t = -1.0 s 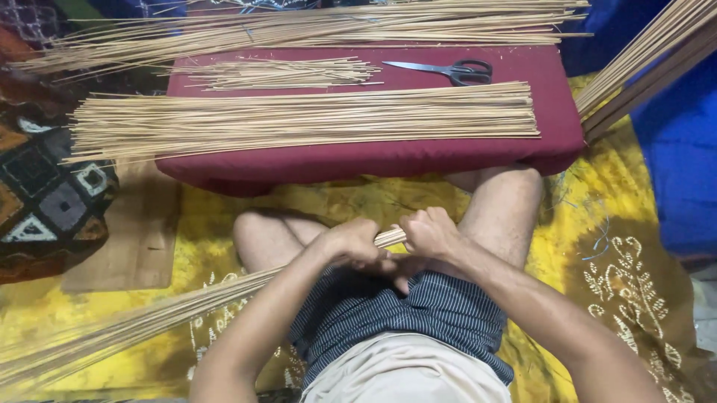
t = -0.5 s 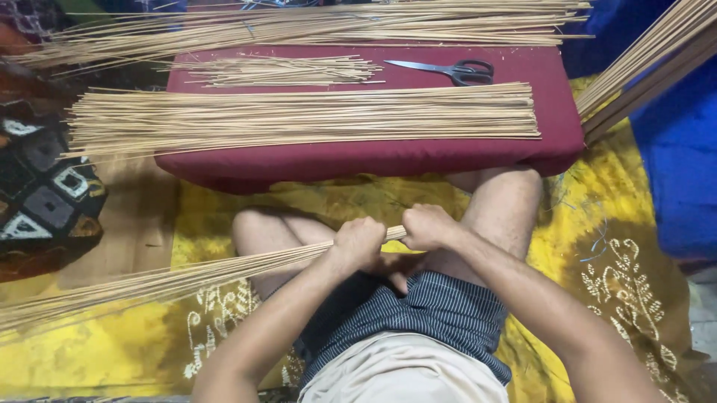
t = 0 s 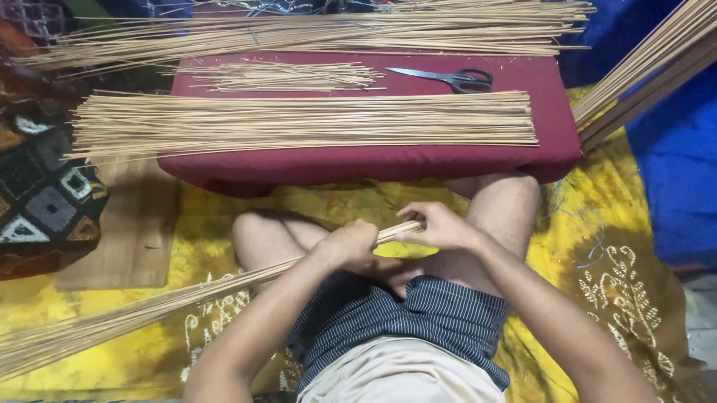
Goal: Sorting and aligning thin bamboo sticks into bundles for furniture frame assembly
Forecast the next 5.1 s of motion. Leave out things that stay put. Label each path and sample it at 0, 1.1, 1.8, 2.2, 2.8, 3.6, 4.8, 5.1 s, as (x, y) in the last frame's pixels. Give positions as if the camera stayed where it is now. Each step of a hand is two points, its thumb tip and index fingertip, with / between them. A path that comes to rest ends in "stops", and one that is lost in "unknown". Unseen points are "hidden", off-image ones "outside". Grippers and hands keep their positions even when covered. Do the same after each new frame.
bundle of long thin bamboo sticks: (213, 289) (211, 269) (213, 271) (212, 264) (213, 268) (211, 283) (213, 257) (212, 277)
left hand: (379, 265)/(369, 260) (372, 270)/(362, 256) (381, 268)/(369, 254) (381, 266)/(373, 237) (379, 262)/(375, 258) (373, 261)/(364, 267) (381, 249)/(377, 243) (383, 256)/(376, 267)
right hand: (400, 238)/(397, 214) (423, 185)/(393, 208) (402, 196)/(390, 210) (400, 248)/(408, 245) (400, 260)/(412, 249) (399, 259)/(408, 249) (407, 241)/(419, 241) (411, 234)/(417, 229)

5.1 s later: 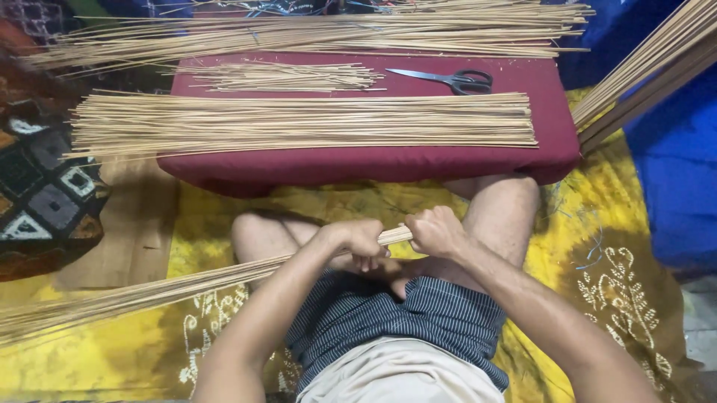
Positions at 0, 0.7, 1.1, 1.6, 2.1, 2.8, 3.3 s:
bundle of long thin bamboo sticks: (213, 279) (213, 279) (215, 275) (215, 266) (215, 275) (212, 276) (212, 259)
left hand: (385, 258)/(377, 269) (381, 258)/(374, 269) (383, 260)/(384, 258) (382, 269)/(368, 258) (382, 268)/(371, 252) (380, 267)/(376, 253) (376, 265)/(371, 249)
right hand: (412, 237)/(418, 231) (405, 245)/(414, 242) (419, 186)/(391, 211) (435, 182)/(400, 205) (425, 186)/(389, 211) (416, 192)/(386, 215) (402, 254)/(409, 253)

